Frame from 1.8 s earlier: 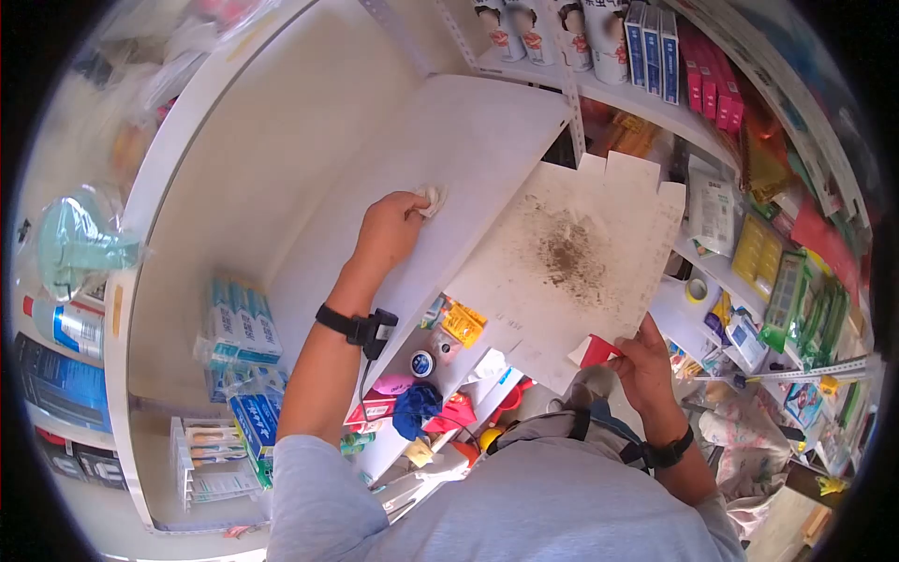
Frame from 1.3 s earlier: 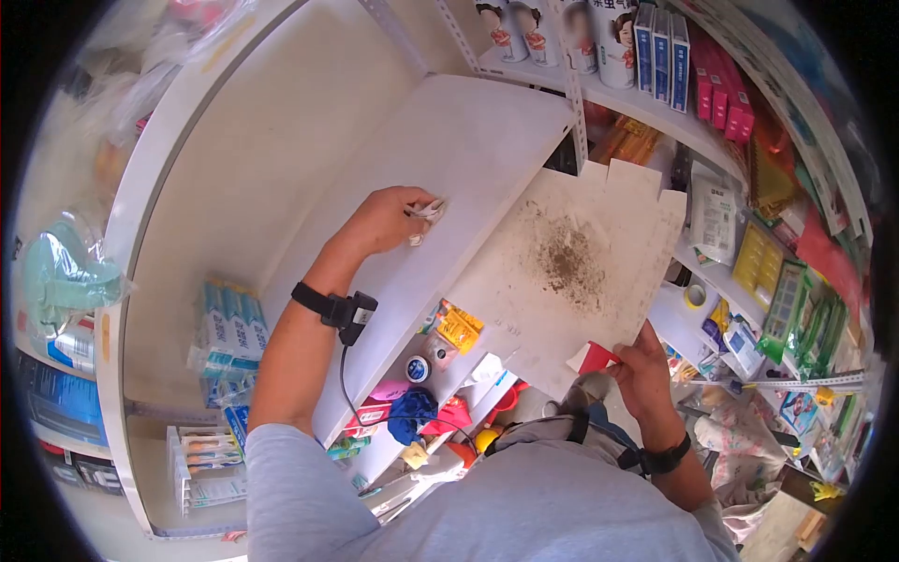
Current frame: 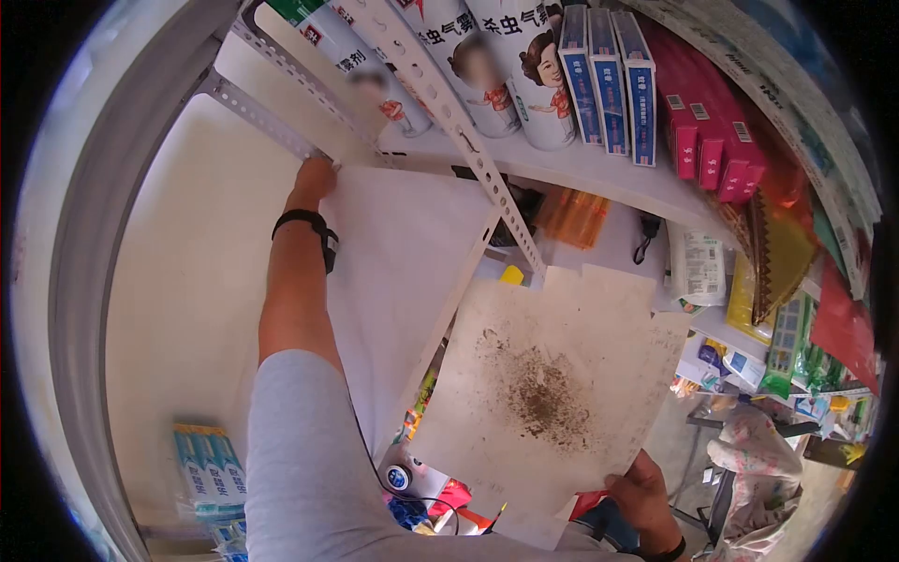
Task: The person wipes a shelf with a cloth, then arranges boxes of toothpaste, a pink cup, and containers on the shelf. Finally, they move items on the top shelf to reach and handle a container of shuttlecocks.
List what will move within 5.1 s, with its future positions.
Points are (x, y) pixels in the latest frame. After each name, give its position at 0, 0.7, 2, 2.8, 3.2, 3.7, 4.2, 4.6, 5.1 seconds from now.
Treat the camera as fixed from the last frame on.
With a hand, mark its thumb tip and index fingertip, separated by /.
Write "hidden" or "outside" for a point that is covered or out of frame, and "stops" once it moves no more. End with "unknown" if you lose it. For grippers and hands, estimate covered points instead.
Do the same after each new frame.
crumpled dirty white tissue: (324, 157) (463, 185) (480, 196) (386, 293) (454, 182) (450, 358) (535, 483) (462, 525) (214, 418)
flattened white cardboard with red flap: (548, 393) (550, 397) (546, 425) (529, 406) (542, 406) (531, 414) (530, 415) (541, 441) (507, 441)
left hand: (332, 169)/(328, 170) (439, 200)/(464, 182) (468, 207)/(487, 193) (365, 303)/(384, 272) (436, 189)/(450, 166) (431, 368)/(452, 348) (526, 511)/(545, 496) (455, 536)/(456, 520) (209, 422)/(202, 409)
right hand: (608, 483)/(608, 440) (605, 488)/(607, 445) (602, 517)/(609, 472) (591, 477)/(589, 437) (598, 488)/(602, 445) (593, 491)/(595, 446) (602, 499)/(600, 458) (606, 491)/(599, 454) (584, 491)/(568, 451)

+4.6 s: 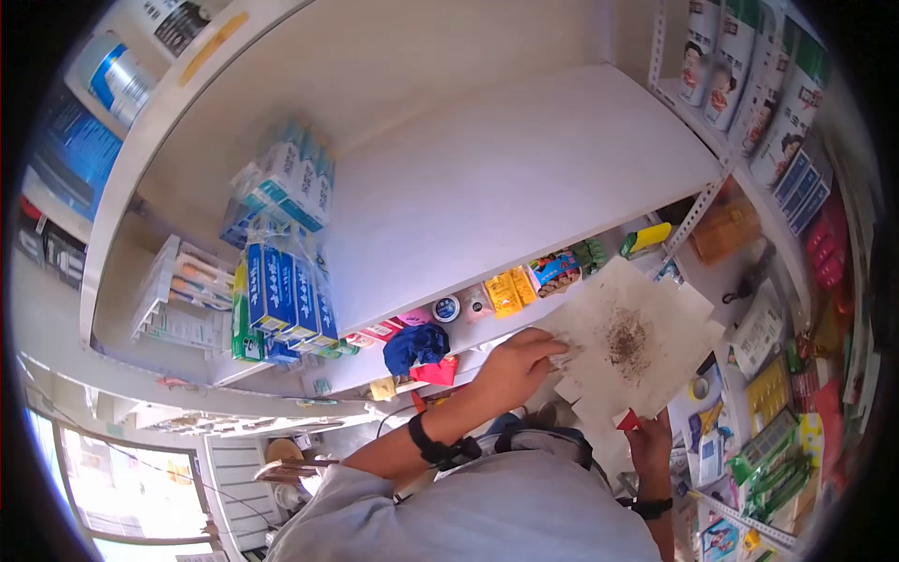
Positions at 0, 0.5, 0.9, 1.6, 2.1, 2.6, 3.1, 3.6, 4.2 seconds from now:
crumpled dirty white tissue: (565, 354) (411, 112) (378, 138) (466, 90) (580, 134) (565, 149) (558, 349) (512, 355) (461, 382)
flattened white cardboard with red flap: (627, 344) (610, 316) (635, 336) (640, 306) (644, 315) (640, 308) (616, 338) (626, 423) (601, 469)
left hand: (546, 363)/(565, 346) (410, 109)/(402, 98) (386, 138)/(379, 139) (486, 90)/(475, 79) (582, 130)/(593, 125) (578, 146)/(590, 140) (587, 343)/(610, 329) (530, 354)/(540, 346) (464, 398)/(469, 389)
right hand: (644, 417)/(652, 387) (638, 401)/(641, 364) (656, 411)/(667, 377) (665, 382)/(676, 349) (671, 387)/(681, 357) (668, 384)/(680, 353) (646, 406)/(653, 381) (625, 471)/(631, 458) (575, 508)/(585, 501)

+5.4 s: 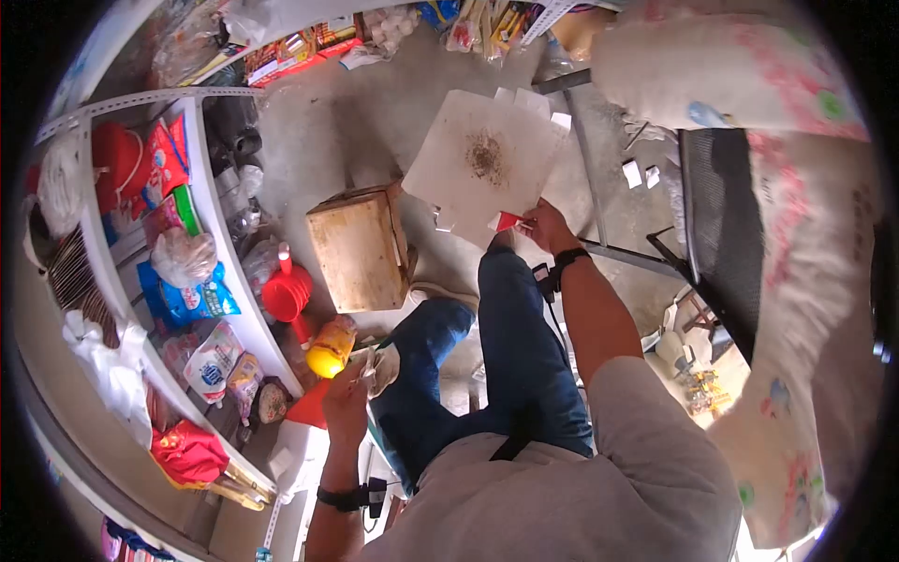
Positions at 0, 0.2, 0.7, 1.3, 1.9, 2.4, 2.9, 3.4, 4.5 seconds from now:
crumpled dirty white tissue: (379, 370) (409, 275) (472, 140) (472, 140) hidden hidden hidden hidden hidden
flattened white cardboard with red flap: (485, 162) (486, 155) (483, 141) stops
left hand: (361, 385)/(361, 362) (393, 279)/(394, 263) (459, 249)/(456, 237) (389, 388)/(396, 373) outside (141, 544)/(142, 546) unknown
right hand: (524, 214)/(519, 196) (517, 192)/(514, 176) (547, 241)/(544, 242) (359, 433)/(343, 396) outside outside unknown

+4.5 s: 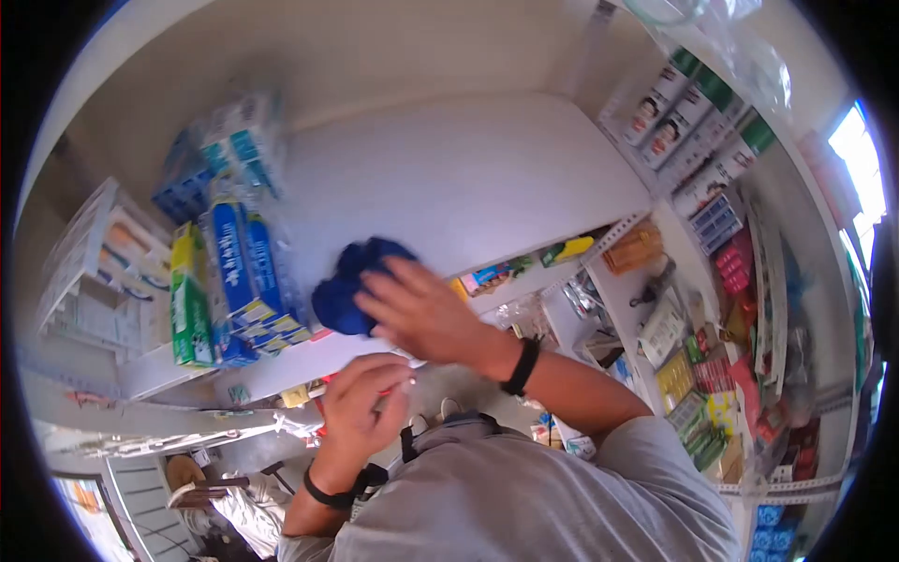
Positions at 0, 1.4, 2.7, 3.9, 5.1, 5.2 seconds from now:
dark blue cloth: (362, 285) (627, 196) (626, 204) (413, 245) (673, 198) (699, 213)
left hand: (402, 381)/(405, 371) (408, 273)/(412, 257) (395, 271)/(406, 263) (394, 333)/(398, 322) (394, 303)/(388, 286) (393, 303)/(386, 288)
right hand: (385, 325)/(370, 292) (642, 205)/(639, 203) (627, 205)/(642, 196) (417, 286)/(397, 243) (650, 164)/(658, 154) (685, 202)/(681, 175)

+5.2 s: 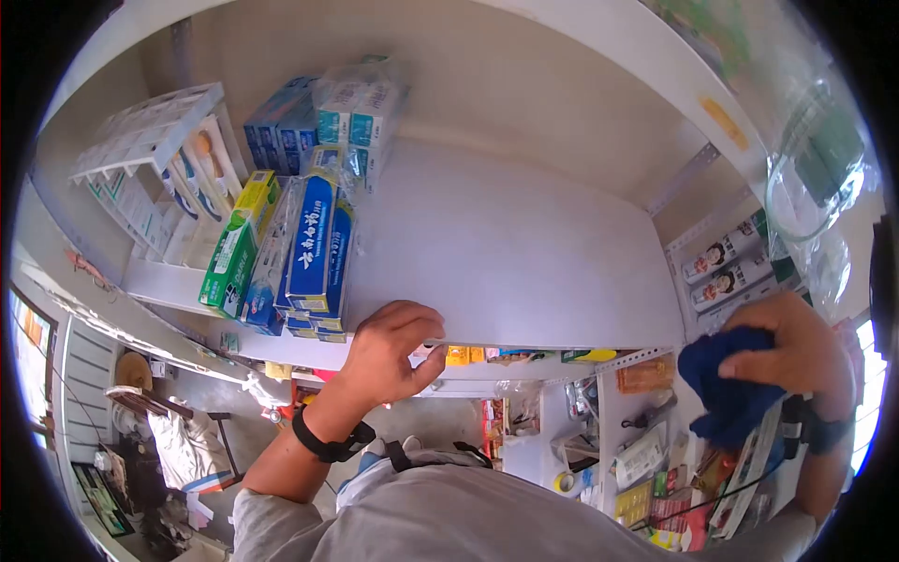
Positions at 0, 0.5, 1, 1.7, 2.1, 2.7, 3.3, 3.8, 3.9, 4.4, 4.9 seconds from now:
dark blue cloth: (730, 382) (466, 170) (424, 170) (476, 183) (565, 201) (547, 211) (517, 225) (507, 277) (505, 289) (559, 303) (561, 289)
right hand: (726, 373)/(731, 347) (459, 158)/(461, 138) (402, 163)/(403, 144) (457, 191)/(458, 187) (558, 188)/(557, 177) (577, 197)/(577, 201) (533, 261)/(526, 232) (484, 321)/(483, 295) (502, 335)/(497, 305) (540, 325)/(545, 312) (611, 251)/(618, 230)

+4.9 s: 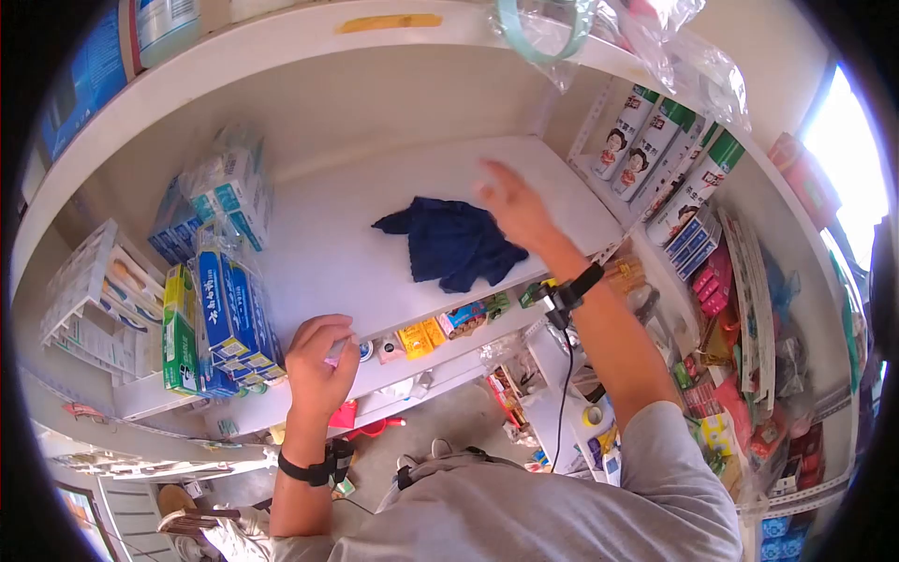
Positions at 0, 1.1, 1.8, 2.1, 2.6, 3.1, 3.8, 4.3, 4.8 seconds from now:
dark blue cloth: (452, 242) (327, 218) (297, 198) (397, 178) (519, 168) hidden hidden (552, 167) (593, 225)
right hand: (478, 186)/(483, 164) (329, 226)/(318, 208) (286, 199)/(281, 186) (427, 142)/(422, 140) (517, 142)/(524, 132) (527, 140)/(535, 131) (525, 140)/(533, 136) (549, 163)/(563, 170) (597, 213)/(611, 214)

